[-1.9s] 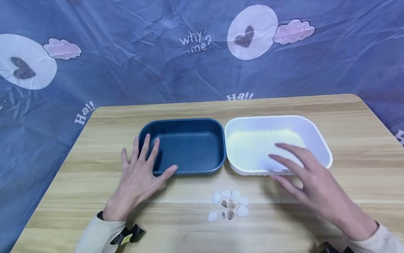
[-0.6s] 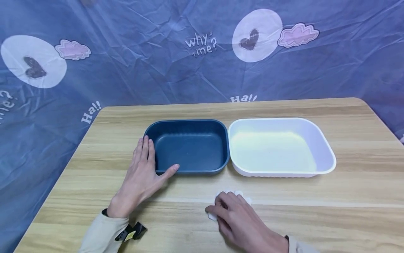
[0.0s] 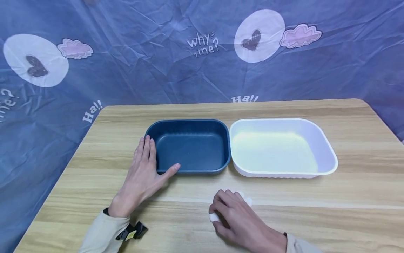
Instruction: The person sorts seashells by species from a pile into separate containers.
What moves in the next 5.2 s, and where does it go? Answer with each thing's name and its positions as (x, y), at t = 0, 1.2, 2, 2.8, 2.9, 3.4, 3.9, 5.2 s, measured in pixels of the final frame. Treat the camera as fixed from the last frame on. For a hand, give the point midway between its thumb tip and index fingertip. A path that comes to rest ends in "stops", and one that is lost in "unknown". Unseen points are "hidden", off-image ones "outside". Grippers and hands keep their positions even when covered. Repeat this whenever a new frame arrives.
white seashell: (213, 217) (206, 205) (190, 160) (187, 155) (187, 154) (185, 153) (189, 154) (189, 154)
right hand: (216, 220) (210, 207) (194, 161) (191, 155) (191, 154) (191, 152) (213, 168) (254, 207)

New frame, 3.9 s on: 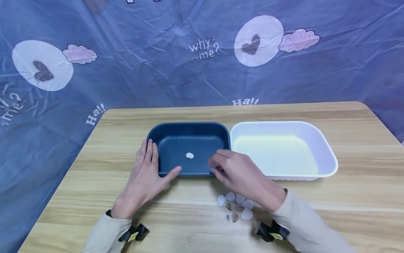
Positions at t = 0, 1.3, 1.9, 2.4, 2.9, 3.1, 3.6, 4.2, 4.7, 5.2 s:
white seashell: (248, 204) (249, 204) (249, 205) (250, 200) (238, 194) (232, 188) (218, 176) (205, 165) (202, 160) (195, 154)
right hand: (214, 169) (255, 209) (256, 207) (257, 205) (246, 198) (240, 193) (226, 177) (212, 167) (208, 161) (201, 155)

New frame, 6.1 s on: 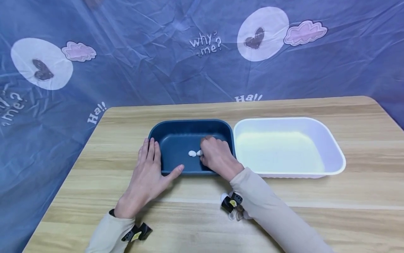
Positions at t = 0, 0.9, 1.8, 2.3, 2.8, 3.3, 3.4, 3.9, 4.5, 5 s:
right hand: (208, 155) (207, 153) (223, 168) (256, 206) (252, 198) (251, 196) (250, 195) (253, 197) (253, 200) (248, 207)

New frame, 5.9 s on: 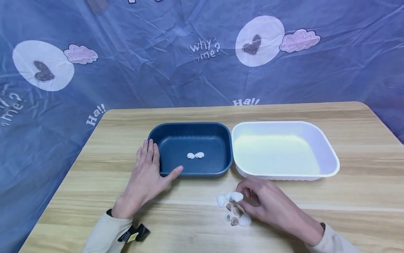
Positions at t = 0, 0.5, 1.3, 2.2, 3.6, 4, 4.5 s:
white seashell: (237, 197) (218, 183) (189, 155) (181, 156) stops
left hand: (170, 156) (173, 148) (174, 150) stops
right hand: (243, 201) (224, 185) (193, 157) (185, 158) (225, 178) (242, 196) (240, 199)

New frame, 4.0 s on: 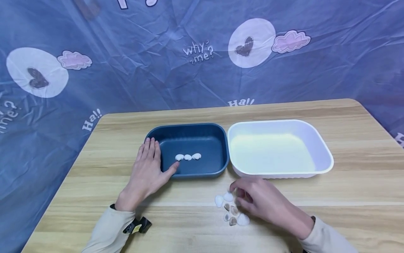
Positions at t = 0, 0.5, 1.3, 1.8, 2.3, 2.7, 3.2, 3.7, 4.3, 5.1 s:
white seashell: (229, 197) (230, 199) (233, 201) (232, 202) (231, 198) (225, 193) (208, 178) (192, 154) (190, 151) (189, 151)
right hand: (237, 196) (236, 200) (236, 205) (238, 205) (236, 201) (231, 196) (214, 180) (197, 156) (194, 153) (194, 152)

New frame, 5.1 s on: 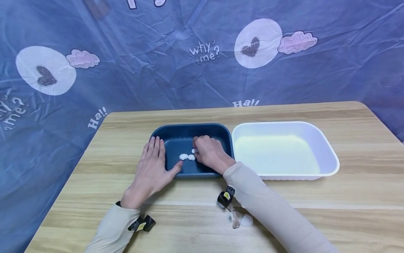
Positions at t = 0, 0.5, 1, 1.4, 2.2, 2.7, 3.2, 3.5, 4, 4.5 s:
white seashell: (223, 201) (223, 201) (223, 201) (223, 201) (225, 199) (223, 199) (223, 199) (222, 198) (222, 197) (212, 187)
right hand: (198, 151) (208, 153) (229, 181) (230, 198) (230, 202) (228, 202) (228, 203) (228, 202) (227, 200) (216, 190)

